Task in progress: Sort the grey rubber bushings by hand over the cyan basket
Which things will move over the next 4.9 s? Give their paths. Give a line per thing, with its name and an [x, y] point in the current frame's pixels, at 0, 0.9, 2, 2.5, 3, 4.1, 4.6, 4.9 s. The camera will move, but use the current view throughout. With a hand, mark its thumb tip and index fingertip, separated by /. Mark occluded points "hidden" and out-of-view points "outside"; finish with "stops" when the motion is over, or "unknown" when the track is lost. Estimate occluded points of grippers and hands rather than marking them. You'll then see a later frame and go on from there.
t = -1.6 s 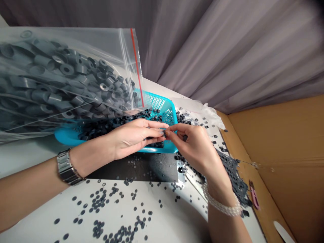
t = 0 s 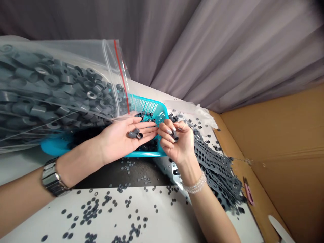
grey rubber bushing: [136, 131] [139, 131] [138, 131] [139, 132] [137, 132] hidden [157, 124] [161, 122]
grey rubber bushing: [140, 136] [146, 136] [167, 130] [176, 120] hidden hidden hidden hidden
small bunch of grey rubber bushings: [174, 134] [165, 137] [172, 138] [180, 129] hidden hidden hidden hidden
left hand: [138, 116]/[145, 117] [140, 118]/[147, 118] [139, 118]/[146, 116] [141, 118]/[153, 122] [142, 117]/[137, 121] [137, 117]/[151, 117] stops
right hand: [174, 124]/[178, 130] [150, 132]/[147, 136] [169, 120]/[156, 119] [178, 116]/[176, 110] [161, 56]/[136, 59] [151, 129]/[147, 124] [160, 122]/[153, 117] [164, 120]/[155, 117]

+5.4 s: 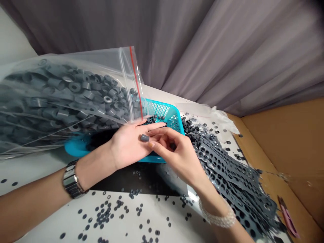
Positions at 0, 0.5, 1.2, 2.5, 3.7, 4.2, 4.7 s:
clear zip bag of grey bushings: [68, 101] [68, 101] [68, 101] [68, 101] [68, 101] [58, 114] [10, 100]
grey rubber bushing: [145, 138] [157, 137] [163, 132] [155, 139] hidden hidden hidden
left hand: [150, 118]/[165, 123] [158, 127]/[168, 122] [161, 125]/[167, 120] [152, 119]/[161, 119] [158, 126]/[159, 115] [139, 114]/[122, 148] unknown
right hand: [152, 141]/[151, 137] [166, 134]/[160, 128] [167, 132]/[164, 130] [171, 138]/[158, 134] unknown

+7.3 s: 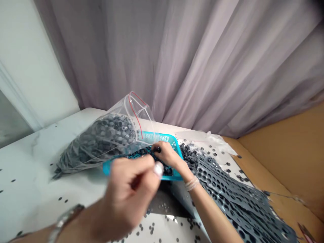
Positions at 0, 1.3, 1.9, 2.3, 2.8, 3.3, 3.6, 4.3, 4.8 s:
handful of grey rubber bushings: [157, 148] [161, 156] [161, 156] [159, 155] [159, 155] [159, 155] [160, 155] [161, 158] [161, 158]
grey rubber bushing: hidden hidden hidden [175, 147] [174, 145] [176, 141] [186, 154] hidden hidden
left hand: [166, 172]/[149, 196] [161, 148]/[164, 145] [160, 147]/[164, 144] [159, 148]/[164, 144] [159, 147]/[163, 143] [159, 148]/[165, 143] stops
right hand: [157, 154]/[151, 151] [176, 148]/[171, 147] [173, 155]/[168, 151] [177, 144]/[175, 145] [174, 146]/[174, 138] [180, 143]/[180, 133] [182, 142]/[179, 145] [174, 145]/[172, 147] [180, 146]/[175, 144]

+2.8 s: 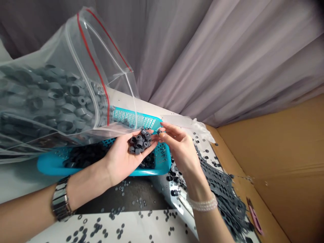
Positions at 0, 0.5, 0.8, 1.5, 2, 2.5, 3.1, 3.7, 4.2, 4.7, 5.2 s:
grey rubber bushing: [161, 131] [164, 127] [175, 143] hidden hidden hidden hidden hidden hidden hidden hidden
grey rubber bushing: hidden hidden hidden [157, 131] [165, 131] [169, 139] hidden hidden hidden hidden hidden
left hand: [141, 132]/[146, 128] [141, 133]/[149, 127] [142, 132]/[149, 128] [145, 135]/[149, 129] [144, 134]/[148, 129] [144, 134]/[148, 129] [142, 134]/[146, 129] [147, 137]/[152, 132] stops
right hand: [162, 133]/[162, 123] [170, 130]/[172, 116] [172, 128]/[168, 132] [162, 132]/[157, 133] [169, 133]/[163, 130] [175, 131]/[163, 130] [158, 138]/[155, 138] [160, 134]/[154, 136] [155, 142]/[152, 137] [157, 142]/[153, 138] [171, 134]/[172, 134]

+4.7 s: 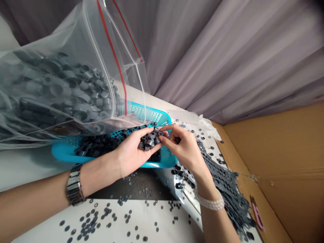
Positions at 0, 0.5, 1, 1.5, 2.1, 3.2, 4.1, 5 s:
left hand: [154, 129]/[157, 125] [154, 129]/[159, 125] [157, 132]/[162, 129] [153, 133]/[155, 133] [155, 131]/[157, 133] [148, 126]/[157, 125] [151, 130]/[155, 125] [150, 126]/[158, 123]
right hand: [164, 136]/[161, 131] [179, 129]/[179, 129] [178, 130]/[175, 127] [163, 137]/[158, 127] [165, 135]/[162, 131] [159, 144]/[154, 136] [160, 140]/[151, 133] [166, 135]/[165, 137]

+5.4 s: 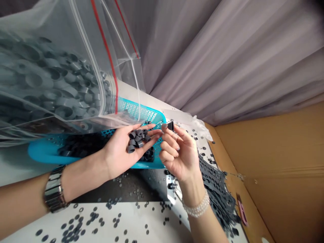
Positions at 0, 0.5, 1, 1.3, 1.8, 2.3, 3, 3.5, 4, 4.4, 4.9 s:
grey rubber bushing: [170, 126] [178, 137] hidden hidden hidden hidden hidden hidden hidden hidden hidden
grey rubber bushing: hidden hidden hidden hidden hidden hidden hidden [136, 150] [137, 145] [142, 144] [143, 146]
left hand: [142, 126]/[152, 123] [142, 126]/[152, 124] [144, 127]/[147, 123] [140, 123]/[149, 120] [138, 123]/[150, 120] [137, 124]/[148, 120] [139, 125]/[149, 121] [136, 122]/[151, 120] [135, 120]/[151, 117] [135, 119]/[149, 116] [135, 120]/[149, 116]
right hand: [174, 125]/[174, 136] [180, 129]/[179, 133] [185, 42]/[148, 42] [180, 100]/[166, 92] [146, 144]/[140, 140] [161, 134]/[160, 134] [152, 136]/[148, 133] [138, 154]/[135, 150] [134, 151]/[141, 146] [144, 147]/[141, 143] [145, 150]/[143, 146]

